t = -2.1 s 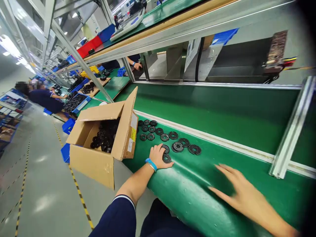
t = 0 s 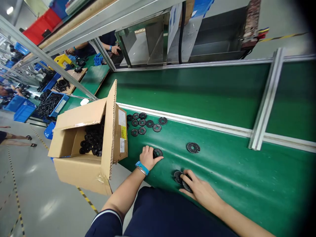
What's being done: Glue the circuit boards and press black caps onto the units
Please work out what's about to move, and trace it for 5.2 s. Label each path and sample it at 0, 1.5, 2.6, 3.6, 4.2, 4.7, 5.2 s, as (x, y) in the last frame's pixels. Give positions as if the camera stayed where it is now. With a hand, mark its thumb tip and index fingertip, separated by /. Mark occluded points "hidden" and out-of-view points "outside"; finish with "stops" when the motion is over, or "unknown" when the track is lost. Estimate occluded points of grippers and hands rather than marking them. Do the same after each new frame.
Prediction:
open cardboard box: (90, 142) (90, 142) (90, 142) (90, 142) (90, 142) (99, 137) (92, 134)
stack of black round caps: (182, 179) (198, 158) (96, 213) (90, 146) hidden hidden hidden
left hand: (162, 157)/(154, 151) (191, 157)/(188, 151) (91, 200)/(107, 176) (86, 141)/(87, 142) (147, 128)/(135, 122) (135, 132)/(125, 127) (100, 145)/(81, 140)
right hand: (183, 185)/(179, 178) (193, 159)/(202, 152) (90, 209)/(88, 196) (81, 176)/(78, 163) (151, 133)/(151, 115) (129, 130)/(126, 117) (125, 133)/(124, 117)

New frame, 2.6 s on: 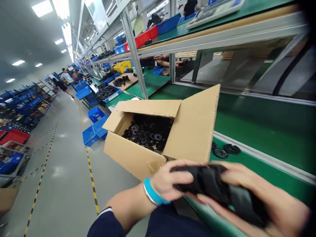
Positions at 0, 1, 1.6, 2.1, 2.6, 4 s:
open cardboard box: (156, 135) (156, 135) (156, 135) (160, 128) (148, 123) (136, 114)
stack of black round caps: (217, 188) (152, 132) hidden hidden hidden hidden
loose cluster of black round caps: (223, 151) hidden (211, 137) (199, 141) (204, 140) (189, 137)
left hand: (189, 175)/(196, 164) (150, 125)/(149, 127) (212, 145)/(196, 133) (208, 140)/(199, 130) (161, 136)/(157, 122) (140, 120)/(135, 119)
right hand: (188, 182)/(193, 169) (147, 151)/(146, 139) (215, 153)/(222, 133) (183, 138)/(181, 124) (174, 139)/(177, 123) (161, 120)/(163, 114)

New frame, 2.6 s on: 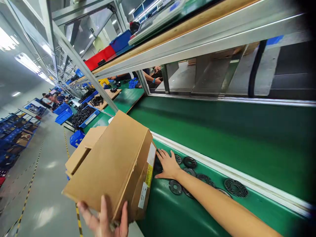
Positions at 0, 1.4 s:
open cardboard box: (114, 170) (105, 149)
loose cluster of black round caps: (190, 176) (173, 170)
left hand: (123, 205)/(101, 198) (99, 171)/(94, 168)
right hand: (155, 178)/(155, 152) (139, 148)/(140, 140)

